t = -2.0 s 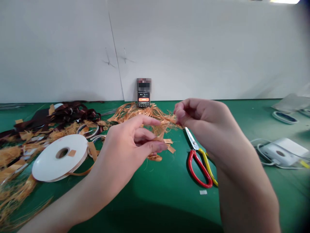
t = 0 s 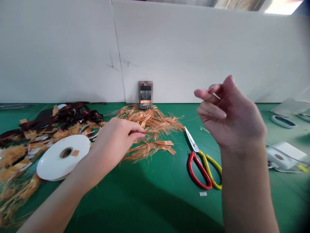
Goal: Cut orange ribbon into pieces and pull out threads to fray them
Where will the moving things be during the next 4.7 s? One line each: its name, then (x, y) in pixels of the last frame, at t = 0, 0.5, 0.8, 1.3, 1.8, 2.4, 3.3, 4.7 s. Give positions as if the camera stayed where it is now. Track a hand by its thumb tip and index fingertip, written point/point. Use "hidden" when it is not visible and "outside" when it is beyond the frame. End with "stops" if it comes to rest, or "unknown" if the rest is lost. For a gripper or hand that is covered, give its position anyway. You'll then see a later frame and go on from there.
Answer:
frayed orange ribbon piece: (148, 131) (146, 133) (142, 139) (139, 152) (135, 146) (136, 142) (133, 135) (132, 138)
right hand: (222, 77)/(210, 96) (188, 138)/(179, 132) (196, 128)/(189, 138) (176, 138)/(174, 138) (176, 150)/(178, 147) (188, 142)/(189, 132) (193, 138)/(183, 148) (164, 150)/(169, 151)

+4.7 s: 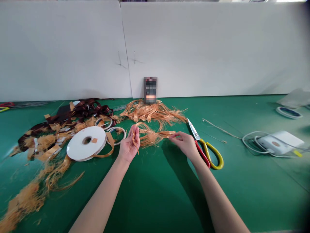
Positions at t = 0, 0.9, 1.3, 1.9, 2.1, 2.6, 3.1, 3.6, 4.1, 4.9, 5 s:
frayed orange ribbon piece: (140, 129) (147, 138) (146, 141) (138, 140) (145, 142) (137, 137) (138, 137) (138, 135) (138, 136) (136, 133) (137, 133)
left hand: (133, 135)/(131, 124) (141, 137)/(141, 131) (141, 142)/(136, 141) (132, 140)/(130, 142) (143, 141)/(141, 138) (136, 135)/(133, 128) (133, 133)/(130, 131) (132, 132)/(131, 129) (134, 135)/(131, 131) (133, 130)/(132, 127) (134, 130)/(133, 127)
right hand: (169, 137)/(173, 139) (200, 126)/(191, 123) (202, 124)/(192, 123) (189, 128)/(190, 132) (213, 121)/(197, 132) (188, 129)/(187, 139) (181, 131)/(185, 132) (194, 124)/(183, 142) (200, 124)/(187, 115) (179, 130)/(176, 134) (187, 126)/(182, 134)

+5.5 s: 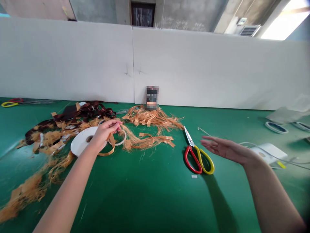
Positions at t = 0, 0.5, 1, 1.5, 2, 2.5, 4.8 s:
red and yellow handled scissors: (195, 150) (195, 150) (195, 150) (195, 150) (195, 150) (195, 150) (167, 171)
frayed orange ribbon piece: (122, 129) (147, 136) (138, 132) (134, 133) (132, 133) (131, 133) (156, 140)
left hand: (121, 125)/(120, 123) (152, 131)/(144, 121) (164, 136)/(153, 117) (162, 136)/(149, 118) (158, 137)/(147, 119) (145, 142)/(146, 125) (149, 159)/(160, 134)
right hand: (211, 140)/(205, 138) (183, 125)/(178, 119) (167, 135)/(161, 132) (184, 146)/(175, 143) (171, 154)/(165, 152) (204, 157)/(212, 155) (188, 175)/(171, 200)

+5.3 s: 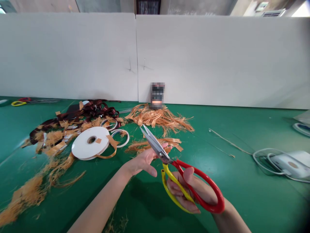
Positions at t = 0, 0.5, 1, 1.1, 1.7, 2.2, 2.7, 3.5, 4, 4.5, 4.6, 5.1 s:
red and yellow handled scissors: (173, 166) (205, 156) (200, 129) (194, 125) (188, 124) (193, 118) (192, 120) (198, 122) (207, 120) (220, 128) (221, 130) (226, 133)
frayed orange ribbon piece: (165, 145) (157, 144) (163, 128) (167, 128) (169, 136) (168, 131) (163, 132) (173, 133) (172, 134) (179, 135) (179, 135) (180, 137)
left hand: (157, 178)/(168, 144) (150, 142)/(161, 139) (167, 132)/(162, 117) (170, 134)/(166, 118) (163, 135)/(164, 125) (154, 137)/(156, 135) (150, 138)/(149, 132) (153, 132)/(156, 128) (161, 136)/(163, 140) (151, 132)/(152, 132) (150, 131)/(151, 132) (144, 129)/(143, 131)
right hand: (187, 167)/(179, 191) (236, 161)/(205, 185) (183, 135)/(186, 142) (175, 133)/(182, 136) (170, 135)/(183, 138) (177, 125)/(185, 130) (178, 127)/(184, 133) (187, 127)/(192, 133) (198, 128)/(200, 130) (212, 136)/(215, 138) (214, 137)/(217, 139) (217, 140)/(219, 141)

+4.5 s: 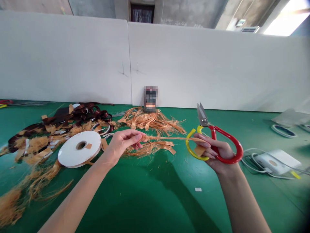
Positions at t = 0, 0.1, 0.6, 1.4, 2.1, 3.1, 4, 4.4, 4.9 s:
red and yellow handled scissors: (208, 131) (209, 133) (214, 135) (214, 137) (213, 137) (205, 148) (188, 170) (192, 165) (207, 151)
frayed orange ribbon piece: (170, 138) (169, 139) (171, 141) (180, 147) (177, 147) (173, 160) (171, 162) stops
left hand: (142, 136)/(145, 136) (141, 135)/(143, 136) (136, 133)/(135, 135) (151, 139)/(155, 131) (156, 149)/(155, 159) (126, 142)/(127, 150) (145, 134)/(146, 142) (135, 126)/(136, 134) (108, 138)/(113, 134)
right hand: (201, 139)/(204, 140) (203, 140)/(206, 141) (206, 143)/(208, 143) (207, 143)/(212, 146) (204, 144)/(207, 146) (200, 146)/(199, 161) (187, 183)/(194, 169) (196, 173)/(200, 176) (205, 154)/(212, 164)

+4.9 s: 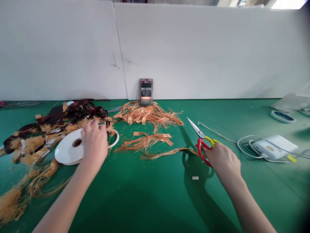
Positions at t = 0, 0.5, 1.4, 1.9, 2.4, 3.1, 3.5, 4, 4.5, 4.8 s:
red and yellow handled scissors: (203, 140) (199, 142) (197, 144) stops
frayed orange ribbon piece: (170, 153) (174, 151) (213, 142) (210, 145) (201, 144) (153, 129) (161, 129) (160, 127) (168, 127) (167, 129)
left hand: (103, 134)/(108, 129) (164, 154)/(167, 151) unknown
right hand: (202, 144)/(209, 153) (190, 150)/(191, 145) (229, 141)/(226, 143) (225, 144)/(226, 146) (214, 142)/(212, 141) (163, 123)/(157, 123) (166, 121)/(166, 127) (160, 120)/(159, 129) (163, 129)/(168, 135) (166, 130)/(173, 138)

